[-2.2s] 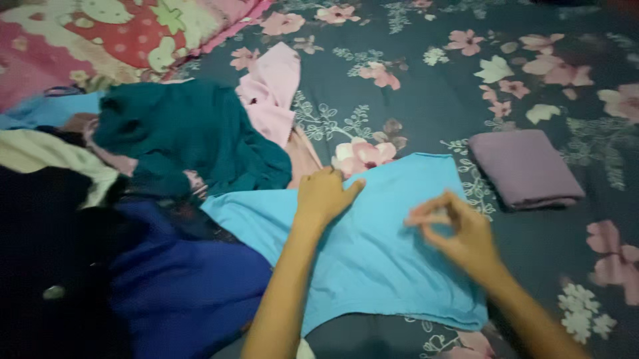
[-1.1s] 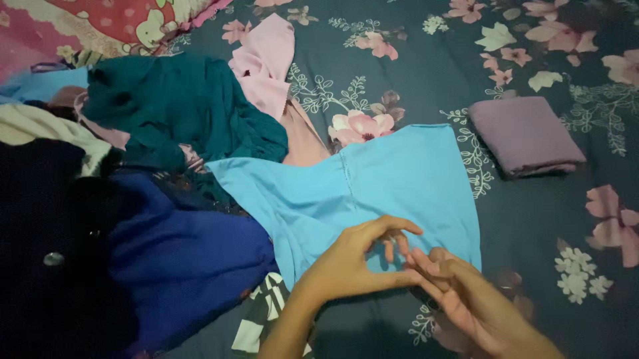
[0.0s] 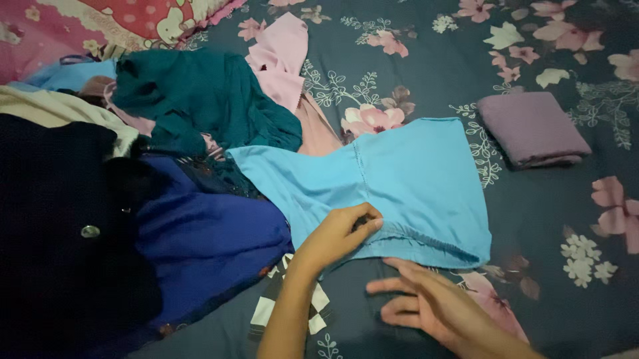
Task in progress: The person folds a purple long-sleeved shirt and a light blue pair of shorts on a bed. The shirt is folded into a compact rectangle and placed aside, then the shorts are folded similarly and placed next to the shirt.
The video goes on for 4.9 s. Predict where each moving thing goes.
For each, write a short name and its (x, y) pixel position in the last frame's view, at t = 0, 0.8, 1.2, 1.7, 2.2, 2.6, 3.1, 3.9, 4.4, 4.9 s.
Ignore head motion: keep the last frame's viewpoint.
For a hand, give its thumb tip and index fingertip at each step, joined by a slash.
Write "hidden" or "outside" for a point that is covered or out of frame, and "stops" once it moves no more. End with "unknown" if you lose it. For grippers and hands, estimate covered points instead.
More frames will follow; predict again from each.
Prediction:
light blue shorts: (371, 191) (370, 190) (371, 191) (370, 192) (378, 203) (378, 209) (384, 196) (391, 116) (394, 218) (396, 222)
left hand: (380, 224)/(377, 221) (385, 244)/(390, 219) (387, 240)/(387, 234) (389, 259)/(394, 246) (358, 149)/(341, 140) (359, 153)/(343, 165) (286, 163)/(252, 144) (273, 116)/(270, 90) (333, 295)/(321, 285) (313, 269)/(282, 258)
right hand: (409, 269)/(386, 268) (400, 257)/(402, 269) (403, 257)/(406, 270) (407, 257)/(414, 276) (419, 258)/(431, 274) (459, 259)/(456, 264) (527, 185)/(503, 192) (567, 86)/(531, 96) (507, 239)/(511, 261) (506, 239)/(520, 258)

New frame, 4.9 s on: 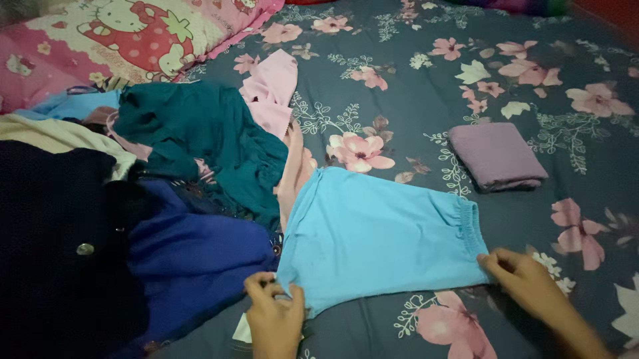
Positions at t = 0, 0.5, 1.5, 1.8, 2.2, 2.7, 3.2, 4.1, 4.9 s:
light blue shorts: (377, 239) (380, 239) (380, 244) (382, 240) (387, 242) (387, 242) (382, 238) (395, 133) (396, 257)
left hand: (297, 284)/(268, 274) (302, 277)/(268, 271) (349, 186)/(346, 165) (351, 184)/(351, 168) (349, 173)/(345, 165) (346, 172)/(323, 165) (330, 165)/(318, 163) (308, 116)/(312, 88) (309, 319)/(320, 312)
right hand: (480, 256)/(494, 275) (465, 238)/(490, 251) (451, 248)/(443, 231) (455, 234)/(450, 224) (467, 207)/(478, 220) (463, 203)/(473, 199) (465, 197)/(478, 215) (504, 141)/(506, 131) (501, 303)/(483, 256)

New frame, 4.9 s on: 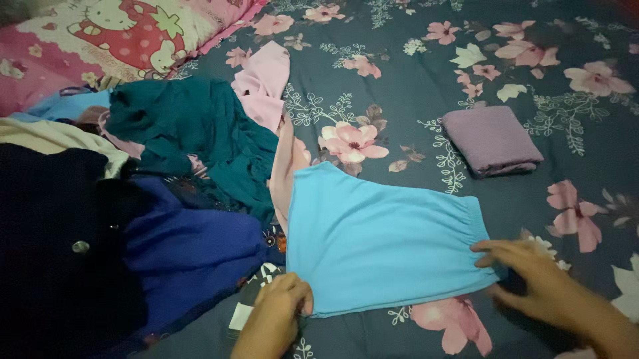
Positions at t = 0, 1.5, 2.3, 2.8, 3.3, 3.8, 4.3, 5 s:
left hand: (295, 308)/(306, 300) (310, 177)/(300, 165) (300, 207)/(304, 188) (308, 226)/(314, 206) (307, 229)/(312, 213) (299, 188)/(294, 181) (302, 173)/(303, 169) (316, 204)/(308, 157)
right hand: (487, 288)/(469, 241) (343, 179)/(345, 173) (329, 211)/(329, 199) (401, 209)/(399, 190) (418, 206)/(415, 194) (418, 198)/(415, 186) (375, 187)/(386, 193) (325, 170)/(334, 170)

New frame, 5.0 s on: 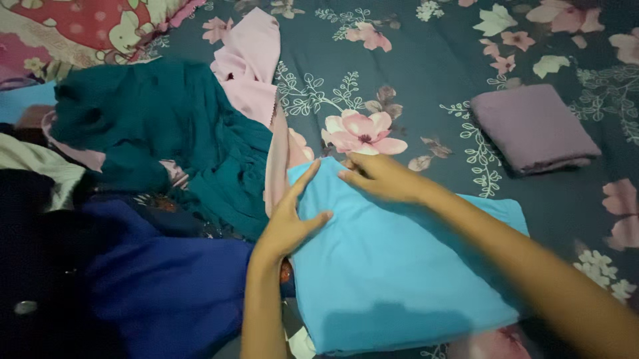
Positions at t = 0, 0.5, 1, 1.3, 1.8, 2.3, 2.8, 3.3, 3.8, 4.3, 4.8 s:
light blue shorts: (399, 261) (402, 261) (417, 266) (412, 271) (420, 273) (423, 277) (424, 280) (421, 285) (422, 283) (418, 281) (414, 279)
left hand: (330, 218)/(318, 162) (334, 220)/(306, 158) (339, 223)/(306, 158) (326, 205)/(283, 159) (316, 218)/(299, 176) (328, 257)/(334, 240) (351, 296)/(356, 277) (314, 238)/(296, 230) (298, 230)/(287, 223) (357, 253)/(348, 221) (304, 211)/(290, 213)
right hand: (340, 177)/(349, 174) (385, 194)/(403, 188) (455, 207)/(489, 211) (421, 206)/(420, 202) (452, 212)/(448, 198) (478, 213)/(466, 199) (475, 214)/(465, 199) (397, 261)/(389, 248) (403, 260)/(401, 239) (420, 257)/(420, 208) (434, 257)/(459, 205)

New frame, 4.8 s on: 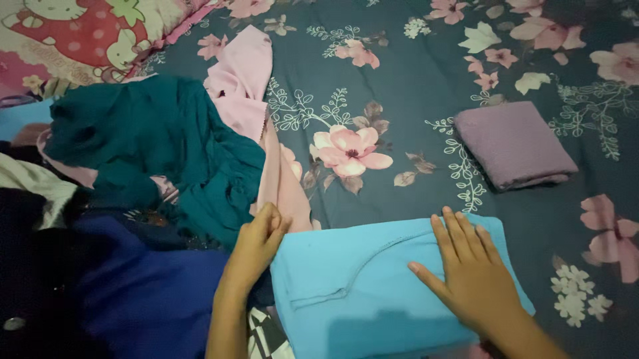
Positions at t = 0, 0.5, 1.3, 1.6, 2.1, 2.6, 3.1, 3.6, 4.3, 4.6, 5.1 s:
left hand: (291, 222)/(277, 224) (298, 230)/(290, 222) (360, 225)/(344, 227) (330, 241)/(326, 236) (307, 322)/(318, 222) (328, 271)/(317, 224) (357, 239)/(345, 211) (313, 235)/(304, 219) (294, 243)/(294, 230) (283, 240)/(289, 227) (285, 253)/(293, 242)
right hand: (415, 267)/(440, 217) (409, 266)/(434, 221) (392, 232)/(395, 218) (387, 237)/(391, 224) (357, 245)/(336, 228) (364, 234)/(349, 221) (367, 239)/(351, 211) (359, 236)/(353, 218) (340, 252)/(329, 237) (343, 275)/(331, 259) (410, 259)/(396, 242)

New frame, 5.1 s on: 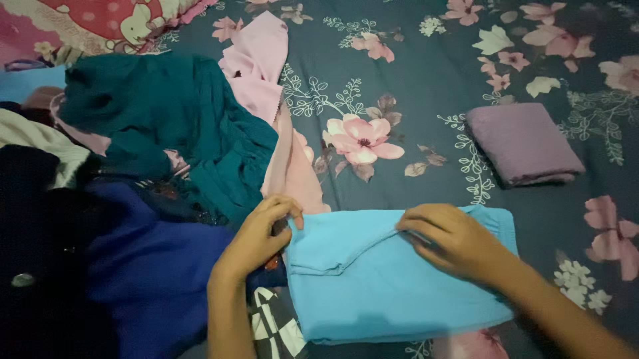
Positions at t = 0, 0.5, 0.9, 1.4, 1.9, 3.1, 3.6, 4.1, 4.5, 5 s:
light blue shorts: (401, 274) (402, 272) (399, 265) (401, 269) (405, 281) (402, 279) (404, 274) (386, 231) (387, 228) (390, 215)
left hand: (289, 236)/(298, 225) (316, 270)/(312, 245) (314, 285)/(318, 263) (319, 281)/(318, 272) (318, 291)/(320, 280) (310, 220)/(302, 230) (309, 234)/(296, 223) (321, 152)/(313, 134) (368, 134)/(374, 118) (392, 227)/(368, 186)
right hand: (412, 246)/(400, 229) (450, 227)/(447, 212) (466, 229)/(472, 203) (456, 232)/(449, 220) (465, 240)/(459, 229) (476, 229)/(476, 214) (486, 234)/(490, 216) (481, 238)/(479, 232) (451, 273)/(450, 261) (477, 277)/(463, 246)

